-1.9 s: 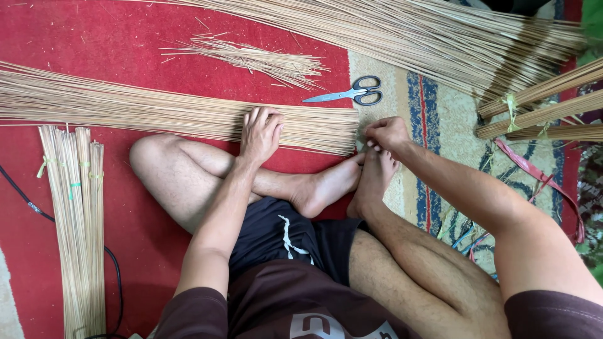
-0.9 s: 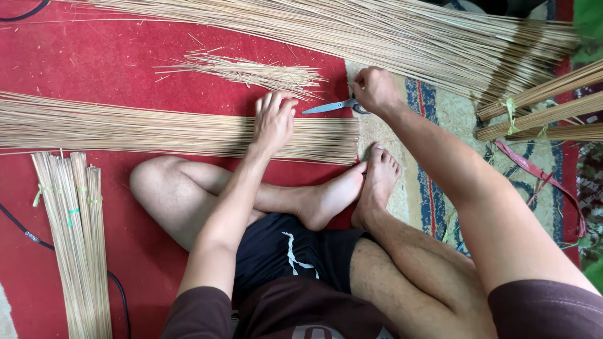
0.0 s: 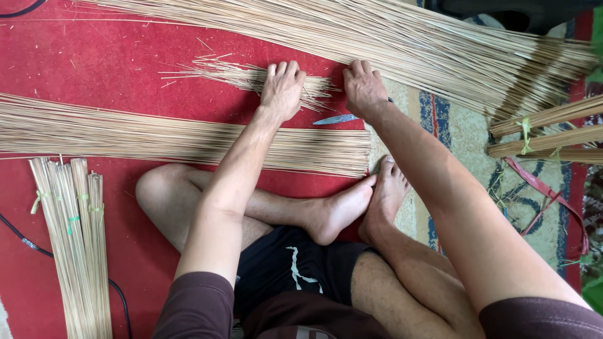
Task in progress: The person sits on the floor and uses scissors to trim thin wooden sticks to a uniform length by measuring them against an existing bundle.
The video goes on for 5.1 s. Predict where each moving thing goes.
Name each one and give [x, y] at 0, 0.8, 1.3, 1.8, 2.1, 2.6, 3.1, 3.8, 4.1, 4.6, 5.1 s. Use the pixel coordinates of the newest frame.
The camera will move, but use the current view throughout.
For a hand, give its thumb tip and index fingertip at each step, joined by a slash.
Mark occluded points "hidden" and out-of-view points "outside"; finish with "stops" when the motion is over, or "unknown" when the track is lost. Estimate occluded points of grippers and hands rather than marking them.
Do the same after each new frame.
thin wooden stick: hidden hidden hidden [323, 57] [320, 68] [215, 96] [236, 119] [142, 90] [157, 114] [158, 114] [164, 108]
left hand: [290, 92]/[297, 75] [299, 54]/[296, 50] [298, 53]/[297, 45] [296, 54]/[294, 45] [263, 63]/[270, 55] [277, 99]/[273, 99] [328, 119]/[323, 119] [303, 112]/[301, 112] [291, 124]/[291, 124] [288, 127]/[287, 128] [285, 125]/[285, 122]
right hand: [353, 90]/[350, 76] [351, 88]/[345, 71] [352, 88]/[343, 72] [350, 72]/[351, 74] [365, 83]/[365, 78] [368, 105]/[363, 100] [338, 126]/[338, 126] [348, 122]/[346, 117] [362, 130]/[359, 125] [362, 141]/[362, 137] [361, 140]/[360, 135]

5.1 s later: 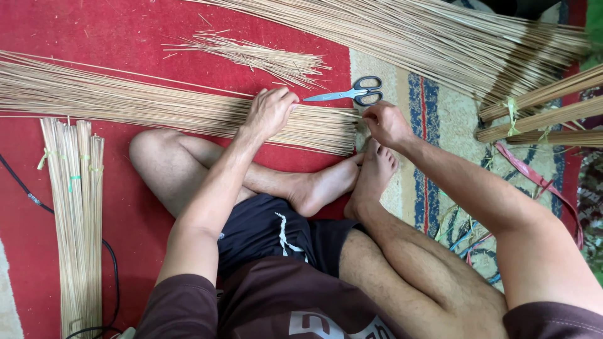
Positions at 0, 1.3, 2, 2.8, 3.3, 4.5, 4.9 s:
thin wooden stick: hidden hidden hidden hidden [323, 38] [197, 57] [181, 76]
left hand: [293, 106]/[294, 104] [285, 116]/[285, 112] [310, 63]/[312, 64] [303, 37]/[304, 30] [298, 35]/[304, 29] [280, 69]/[280, 66] [324, 105]/[323, 104]
right hand: [365, 123]/[364, 118] [369, 126]/[370, 120] [375, 84]/[374, 84] [355, 42]/[355, 41] [352, 45]/[352, 48] [399, 90]/[400, 89] [353, 111]/[353, 110]

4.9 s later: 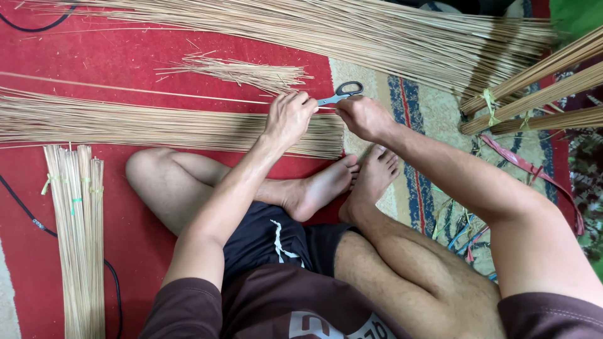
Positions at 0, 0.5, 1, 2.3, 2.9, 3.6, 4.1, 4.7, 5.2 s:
thin wooden stick: [174, 93] [182, 123] [185, 130] [201, 127] [197, 137] [182, 76] [202, 64] [199, 69] [187, 70]
left hand: [313, 110]/[311, 109] [307, 136]/[305, 135] [308, 141]/[305, 141] [304, 113]/[310, 113] [312, 112]/[317, 119] [332, 127]/[331, 128] [330, 126]/[328, 128] [324, 122]/[320, 121] [301, 110]/[296, 108]
right hand: [340, 113]/[340, 112] [343, 141]/[346, 139] [343, 145]/[351, 142] [364, 100]/[368, 92] [359, 101]/[369, 87] [354, 136]/[353, 134] [348, 140]/[348, 136] [351, 139]/[348, 140] [357, 137]/[356, 141]

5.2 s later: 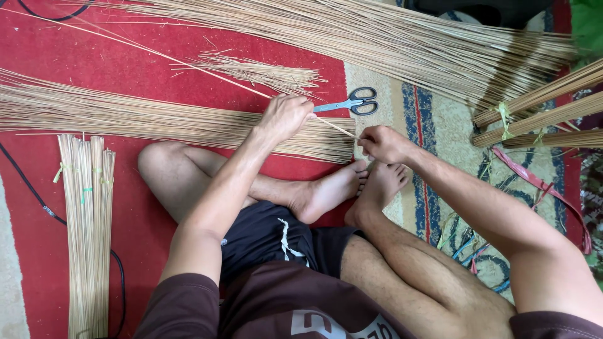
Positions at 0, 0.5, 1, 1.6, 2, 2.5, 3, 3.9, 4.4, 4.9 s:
black-handled scissors: [347, 104] [347, 104] [347, 104] [347, 104] [347, 104] [347, 104] [347, 104] [352, 90] [329, 92] [323, 101]
thin wooden stick: [203, 70] [241, 91] [341, 137] [372, 168] [376, 179] [377, 179] [375, 182] [370, 187] [369, 190] [370, 194]
left hand: [310, 116]/[306, 113] [300, 114]/[298, 111] [321, 128]/[319, 126] [319, 126]/[317, 125] [314, 124]/[315, 123] [282, 102]/[281, 91] [277, 98]/[281, 89] [293, 105]/[301, 99] [300, 110]/[306, 104] [304, 120]/[310, 114]
right hand: [365, 145]/[363, 149] [369, 143]/[368, 148] [351, 144]/[346, 150] [350, 145]/[343, 151] [342, 146]/[334, 151] [343, 145]/[336, 150] [369, 119]/[368, 116] [355, 113]/[373, 96] [335, 113]/[354, 94] [336, 118]/[355, 102]

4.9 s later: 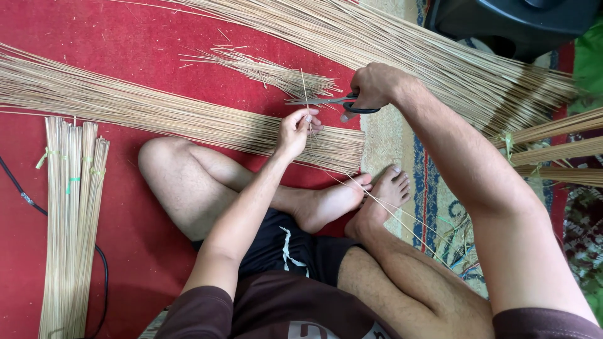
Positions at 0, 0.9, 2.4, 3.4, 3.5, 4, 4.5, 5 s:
black-handled scissors: [335, 101] [368, 98] [373, 98] stops
thin wooden stick: [372, 197] [372, 195] [350, 143] [258, 82] [259, 80] [182, 50] [204, 107] [206, 105]
left hand: [310, 118]/[317, 112] [292, 117]/[297, 110] [300, 91]/[315, 89] [284, 92]/[293, 86] [315, 117]/[326, 111] [323, 126]/[316, 128] [307, 129]/[310, 128] [280, 120]/[282, 121]
right hand: [345, 119]/[365, 105] [382, 118]/[389, 110] [326, 121]/[323, 133] [330, 131]/[328, 145] [320, 134]/[321, 148] [347, 133]/[352, 147] [347, 136]/[349, 146] [373, 144]/[369, 141]

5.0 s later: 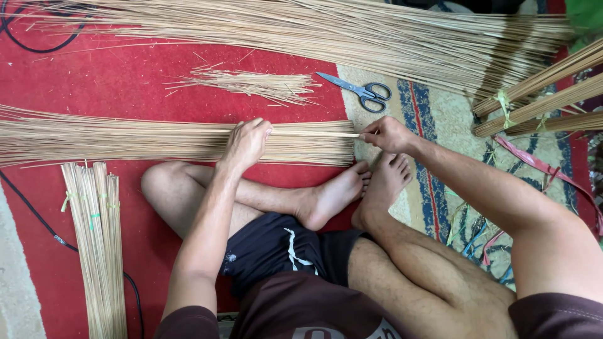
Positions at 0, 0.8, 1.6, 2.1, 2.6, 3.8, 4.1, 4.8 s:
left hand: [266, 134]/[268, 134] [276, 136]/[279, 137] [276, 139]/[275, 138] [278, 137]/[276, 129] [275, 136]/[271, 124] [280, 137]/[271, 122] [282, 138]/[277, 125] [285, 77]/[287, 69]
right hand: [365, 139]/[362, 137] [360, 136]/[358, 131] [359, 143]/[358, 140] [364, 144]/[366, 139] [360, 139]/[362, 137] [363, 109]/[364, 106] [350, 88]/[357, 78] [346, 69]/[346, 64]

